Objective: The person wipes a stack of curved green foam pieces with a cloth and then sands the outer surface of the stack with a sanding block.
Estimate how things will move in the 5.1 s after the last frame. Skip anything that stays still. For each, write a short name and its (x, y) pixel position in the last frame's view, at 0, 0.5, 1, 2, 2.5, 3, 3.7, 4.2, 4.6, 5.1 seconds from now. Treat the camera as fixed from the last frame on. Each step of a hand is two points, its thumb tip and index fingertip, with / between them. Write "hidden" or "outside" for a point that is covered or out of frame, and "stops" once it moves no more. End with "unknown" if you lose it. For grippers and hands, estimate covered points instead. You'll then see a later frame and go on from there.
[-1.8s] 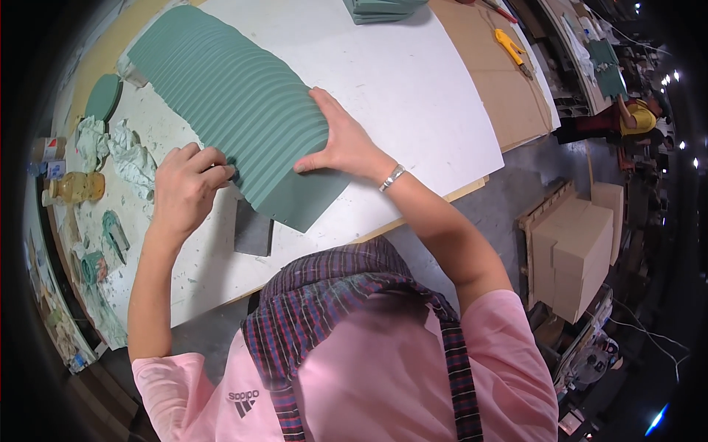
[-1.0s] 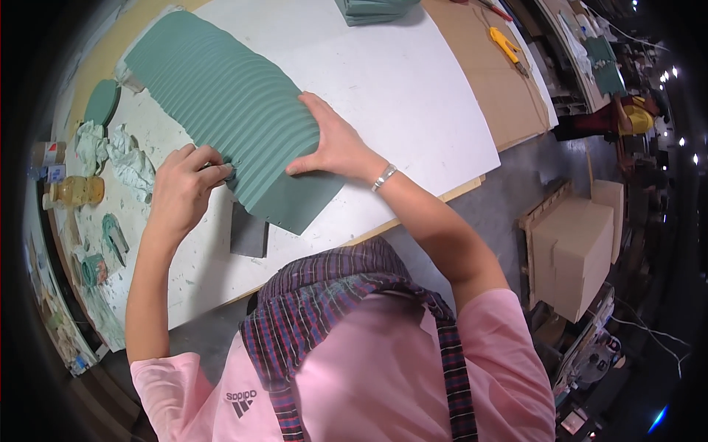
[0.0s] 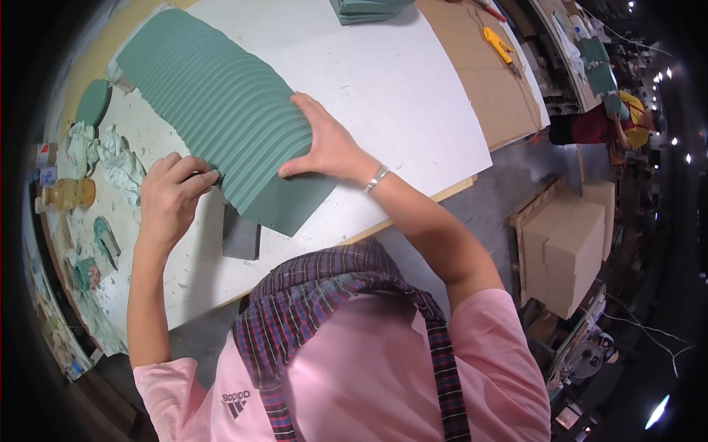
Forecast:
thin metal scraper blade: (216, 176) (222, 171) (230, 148) (177, 234) stops
dark gray sanding sponge: (241, 233) (241, 233) (241, 233) (244, 227) (209, 175) (232, 142) (189, 235) stops
small green-coated sanding block: (112, 240) (112, 240) (112, 240) (112, 240) (112, 240) (112, 240) (112, 240) (116, 212) (252, 134) (197, 130)
left hand: (207, 184)/(210, 174) (215, 180)/(219, 169) (237, 154)/(216, 145) (261, 246)/(238, 209) (211, 203)/(214, 166) (224, 175)/(233, 137) (151, 244)/(140, 237) (121, 220)/(112, 211) (242, 153)/(237, 134) (201, 147)/(191, 135)

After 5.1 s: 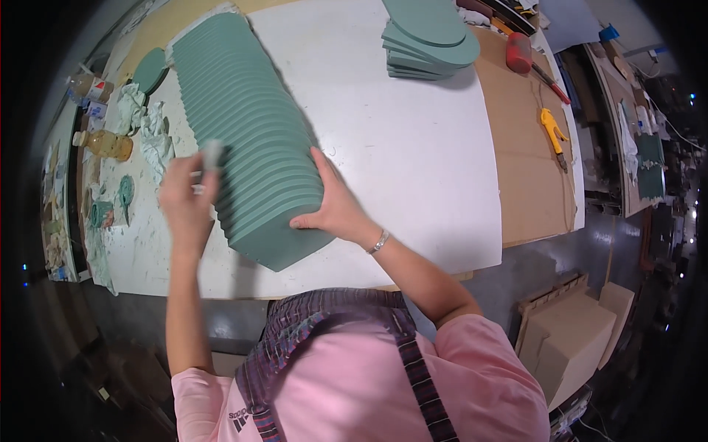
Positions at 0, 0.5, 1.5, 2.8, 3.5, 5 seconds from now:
small green-coated sanding block: (211, 158) (229, 196) (164, 269) (121, 240) (102, 214) (100, 218)
small paste-covered spatula: (126, 210) (126, 210) (126, 210) hidden (97, 224) (97, 224)
left hand: (214, 171)/(208, 157) (218, 213)/(217, 190) (145, 234)/(145, 233) (99, 213)/(98, 215) (100, 227)/(101, 232) (99, 230)/(101, 234)
right hand: (291, 226)/(317, 148) (294, 225)/(317, 148) (175, 273)/(170, 257) (129, 241)/(128, 234) (107, 208)/(109, 208) (106, 212)/(108, 215)

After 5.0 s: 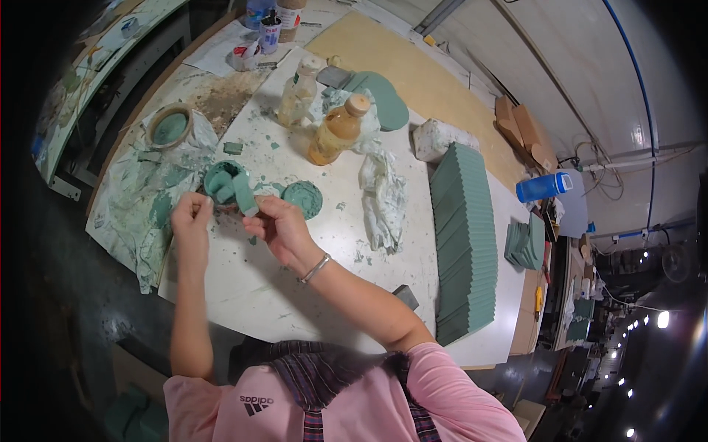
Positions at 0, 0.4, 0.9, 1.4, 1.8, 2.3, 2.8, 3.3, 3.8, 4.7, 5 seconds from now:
small green-coated sanding block: (244, 196) (251, 209) (321, 255) (323, 269) (366, 272) (485, 287) (481, 290) (466, 304) (481, 297) (476, 307) (484, 314)
small paste-covered spatula: (225, 193) (227, 194) (277, 210) (285, 217) stops
left hand: (209, 199)/(209, 208) (208, 200)/(207, 207) (262, 212)/(259, 213) (319, 277)/(330, 268) (365, 282)/(368, 260) (482, 293)/(486, 283) (476, 296)/(481, 289) (464, 311)/(466, 305) (477, 301)/(482, 295) (472, 311)/(478, 304) (478, 320)/(487, 313)
right hand: (260, 197)/(252, 200) (269, 212)/(258, 213) (337, 263)/(323, 259) (336, 277)/(323, 275) (420, 324)/(411, 317) (469, 329)/(492, 297) (464, 329)/(481, 290) unknown

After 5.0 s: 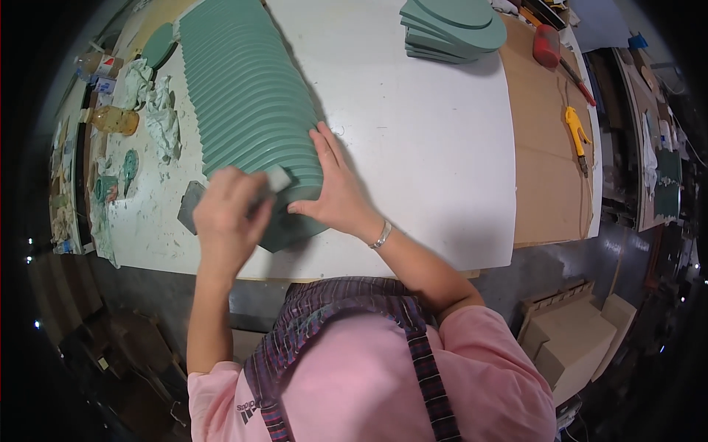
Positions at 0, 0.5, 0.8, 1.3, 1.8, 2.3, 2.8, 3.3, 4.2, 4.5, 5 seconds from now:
small green-coated sanding block: (273, 182) (210, 195) (240, 205) (216, 186) (200, 124) (269, 99) (240, 75) (190, 64) (177, 74) (178, 76) (200, 73)
left hand: (263, 197)/(260, 182) (216, 205)/(210, 188) (240, 216)/(230, 203) (228, 199)/(218, 186) (199, 129)/(192, 121) (257, 103)/(250, 94) (239, 85)/(233, 76) (192, 68)/(184, 68) (178, 76)/(170, 74) (179, 81)/(170, 79) (198, 80)/(202, 64)

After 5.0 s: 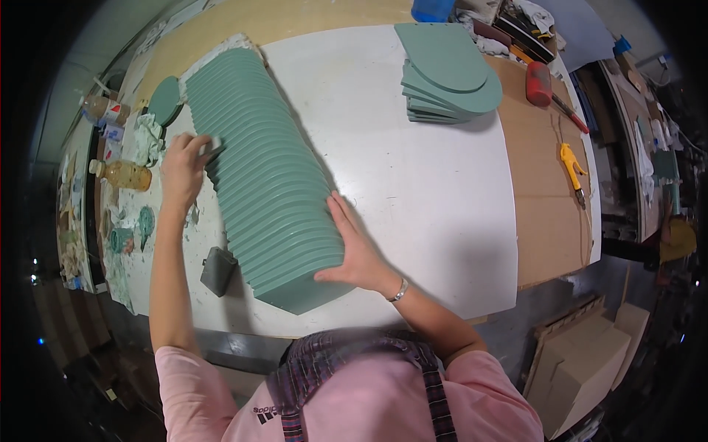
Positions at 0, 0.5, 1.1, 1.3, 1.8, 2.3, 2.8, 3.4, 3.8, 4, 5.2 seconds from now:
small green-coated sanding block: (211, 147) (218, 146) (207, 182) (253, 160) (223, 132) (202, 186) (231, 167) (227, 203) (229, 198) (268, 166) (207, 239)
left hand: (210, 154)/(213, 138) (211, 155)/(212, 139) (200, 193)/(198, 177) (244, 170)/(238, 156) (227, 143)/(219, 133) (208, 192)/(199, 185) (227, 180)/(224, 162) (226, 211)/(230, 192) (225, 210)/(225, 193) (254, 178)/(257, 163) (212, 244)/(204, 231)

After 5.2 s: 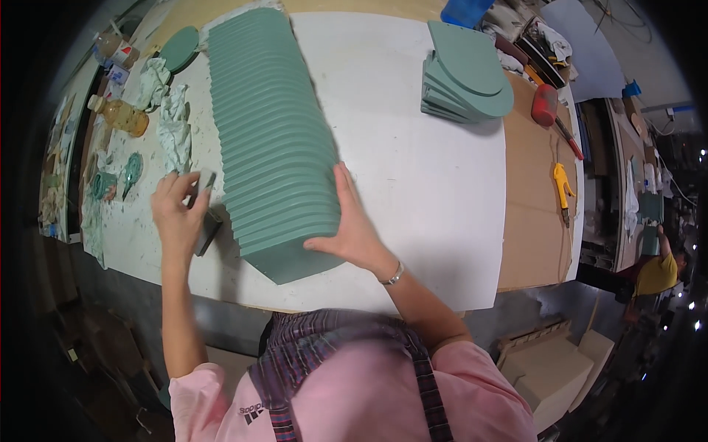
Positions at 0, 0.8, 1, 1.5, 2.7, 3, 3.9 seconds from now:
small green-coated sanding block: (202, 187) (217, 204) (205, 209) (224, 206) (285, 205) (284, 204) (240, 229)
left hand: (206, 193)/(201, 178) (215, 211)/(209, 200) (206, 209)/(208, 203) (217, 202)/(227, 202) (277, 219)/(273, 207) (267, 215)/(268, 208) (228, 241)/(225, 226)

